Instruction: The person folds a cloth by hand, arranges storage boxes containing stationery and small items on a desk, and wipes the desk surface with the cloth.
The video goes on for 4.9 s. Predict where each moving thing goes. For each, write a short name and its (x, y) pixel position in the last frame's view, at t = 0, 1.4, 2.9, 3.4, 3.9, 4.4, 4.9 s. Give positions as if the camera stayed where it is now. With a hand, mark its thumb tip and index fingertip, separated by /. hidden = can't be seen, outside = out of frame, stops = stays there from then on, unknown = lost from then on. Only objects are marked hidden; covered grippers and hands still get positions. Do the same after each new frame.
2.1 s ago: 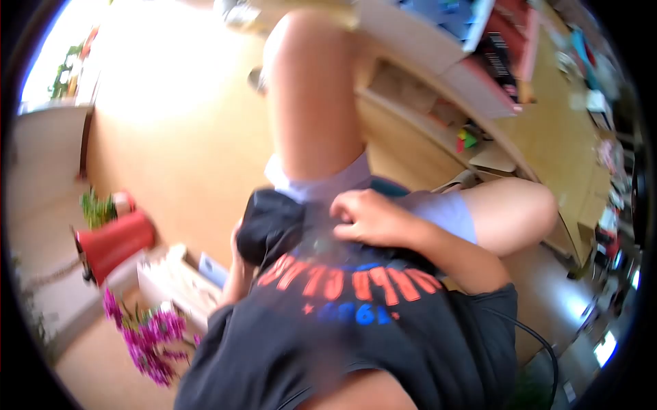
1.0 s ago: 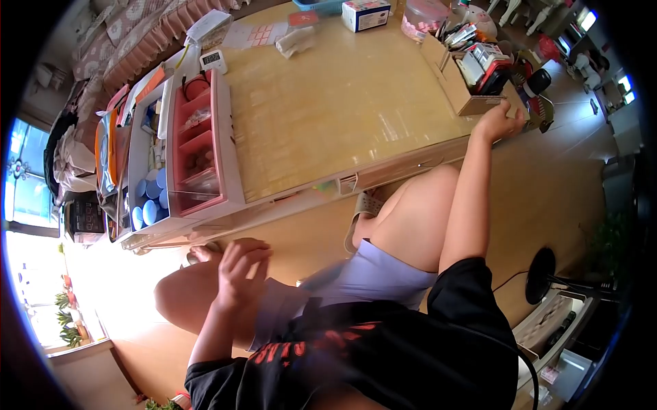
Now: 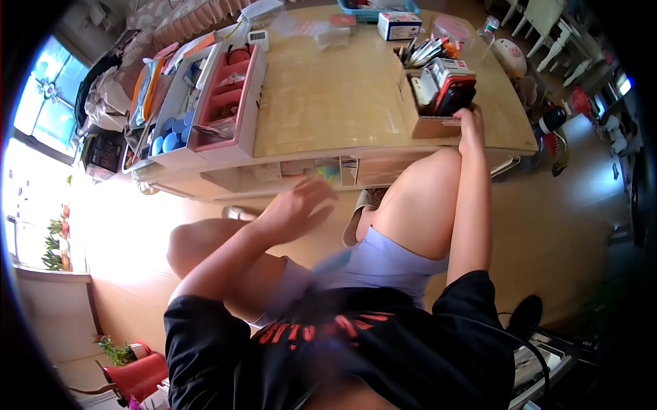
cardboard stationery organizer box: (436, 90) (337, 116) (387, 91) (385, 88) (372, 99) stops
left hand: (329, 211)/(332, 199) (287, 171)/(252, 137) (302, 159)/(279, 114) (320, 158)/(292, 113) (329, 160)/(320, 129) (320, 153)/(294, 115) (322, 150)/(296, 113)
right hand: (456, 111)/(459, 102) (321, 89)/(314, 88) (372, 85)/(365, 81) (373, 40)/(369, 27) (272, 103)/(270, 94) (248, 50)/(263, 58) (392, 29)/(396, 26)

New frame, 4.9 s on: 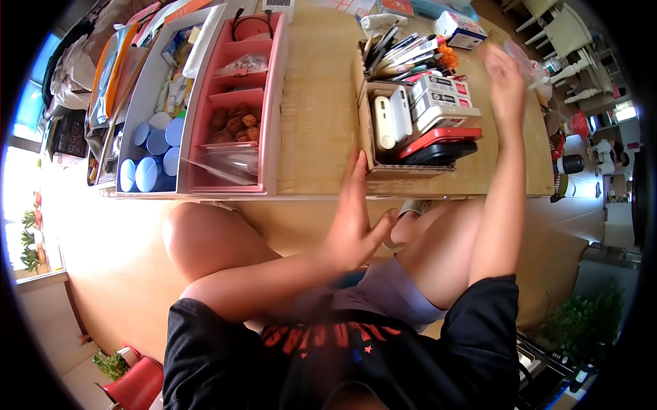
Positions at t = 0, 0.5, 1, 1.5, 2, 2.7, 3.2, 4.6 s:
cardboard stationery organizer box: (413, 108) (416, 110) (377, 109) (344, 116) (339, 120) (337, 119) (340, 117) (327, 114)
left hand: (390, 211)/(360, 151) (376, 189)/(356, 129) (333, 181)/(311, 144) (300, 234)/(278, 201) (288, 212)/(278, 201) (266, 197)/(239, 187) (269, 192)/(241, 176) (331, 223)/(327, 223)
right hand: (491, 58)/(491, 53) (457, 91)/(440, 77) (414, 93)/(399, 82) (385, 98)/(367, 91) (384, 97)/(359, 94) (384, 97)/(353, 97) (383, 98)/(354, 98) (384, 93)/(358, 86)

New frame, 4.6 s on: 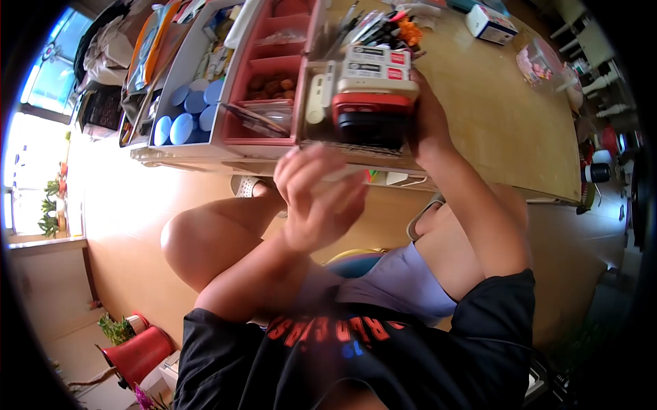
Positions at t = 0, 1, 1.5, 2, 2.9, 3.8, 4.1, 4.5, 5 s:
small white and blue carton: (491, 25) (489, 21) outside (361, 10) (356, 15) (356, 15) hidden hidden hidden
white cloth: (421, 12) (421, 12) (421, 12) (421, 12) (436, 20) (427, 152) (427, 125) (409, 67) (420, 39)
left hand: (358, 184)/(354, 175) (444, 190)/(460, 158) (479, 194)/(496, 164) (484, 196)/(490, 174) (461, 167)/(473, 142) (433, 182)/(435, 168) (436, 150)/(436, 135) (423, 115)/(416, 90) (458, 173)/(466, 153)
right hand: (416, 69)/(392, 62) (490, 24)/(503, 18) (489, 6)/(501, 8) (393, 4)/(374, 3) (442, 18)/(445, 17) (442, 174)/(434, 157) (442, 145)/(433, 126) (419, 82)/(410, 72) (436, 51)/(420, 38)

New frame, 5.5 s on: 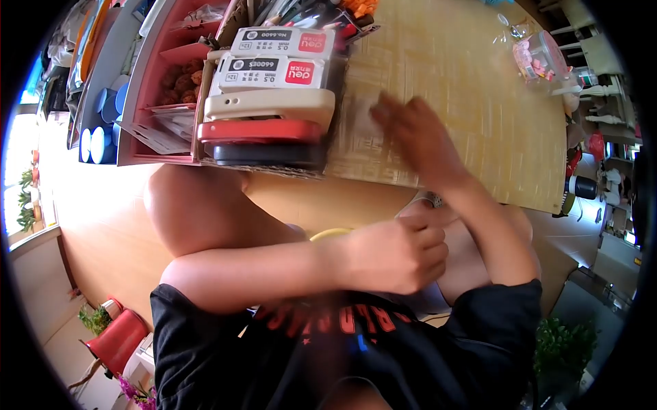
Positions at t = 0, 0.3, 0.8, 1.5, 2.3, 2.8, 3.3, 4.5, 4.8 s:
white cloth: (364, 115) (443, 58) (420, 116) (435, 140) (418, 176) (421, 171) (439, 88) (450, 189) (472, 146)
left hand: (415, 271)/(422, 258) (415, 236)/(424, 226) (430, 248)/(448, 241) (426, 138)/(407, 108) (392, 183)/(410, 171) (396, 195)/(402, 182) (421, 95)/(431, 87) (437, 187)/(454, 185) (458, 148)/(470, 145)
right hand: (407, 134)/(380, 110) (458, 88)/(444, 60) (444, 143)/(426, 122) (455, 141)/(442, 132) (438, 199)/(435, 188) (438, 189)/(436, 179) (449, 98)/(445, 93) (464, 193)/(462, 184) (484, 150)/(480, 142)

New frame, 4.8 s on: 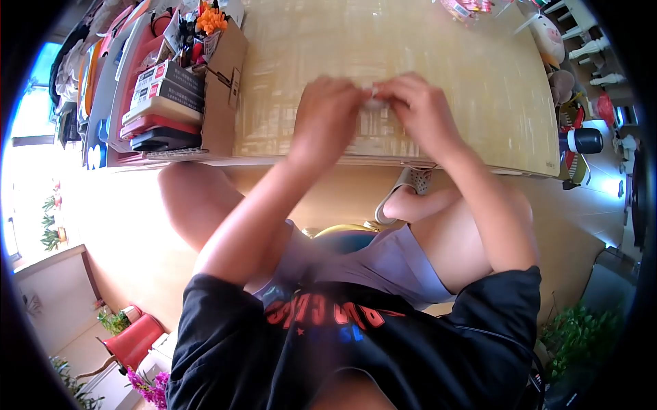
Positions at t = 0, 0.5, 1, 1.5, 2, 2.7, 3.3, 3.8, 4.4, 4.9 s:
white cloth: (372, 97) (406, 132) (427, 63) (454, 148) (477, 143) (488, 105) (512, 107) (523, 162) (536, 137) (542, 132)
left hand: (354, 103)/(365, 96) (389, 140)/(399, 140) (411, 71)/(421, 67) (435, 150)/(449, 140) (466, 153)/(474, 144) (475, 103)/(483, 99) (500, 111)/(507, 108) (514, 173)/(523, 164) (522, 146)/(533, 141) (529, 138)/(538, 136)
right hand: (394, 99)/(379, 91) (423, 141)/(417, 140) (441, 79)/(429, 67) (470, 159)/(461, 146) (488, 153)/(483, 142) (498, 117)/(492, 105) (517, 124)/(512, 111) (529, 175)/(525, 168) (541, 147)/(538, 141) (546, 141)/(544, 129)

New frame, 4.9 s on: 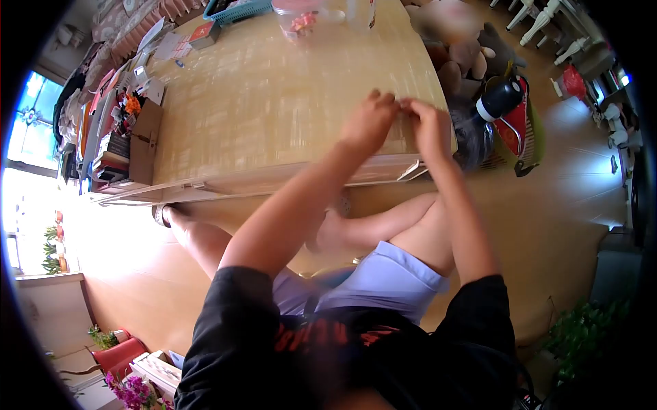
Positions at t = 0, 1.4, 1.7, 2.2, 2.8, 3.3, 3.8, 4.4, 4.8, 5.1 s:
white cloth: (400, 107) (444, 151) (441, 131) (422, 72) (411, 49) (399, 127) (377, 49) (355, 93) (329, 96) (321, 42)
left hand: (382, 119)/(396, 113) (432, 161)/(444, 152) (428, 141)/(441, 133) (408, 78)/(420, 74) (396, 53)/(405, 51) (386, 138)/(398, 126) (362, 53)/(374, 50) (339, 102)/(350, 93) (311, 105)/(324, 94) (308, 50)/(319, 46)
right hand: (413, 115)/(403, 103) (460, 156)/(451, 148) (455, 135)/(448, 132) (433, 76)/(429, 74) (420, 52)/(412, 48) (419, 142)/(406, 134) (391, 53)/(379, 48) (375, 102)/(362, 93) (349, 104)/(337, 98) (334, 47)/(327, 46)

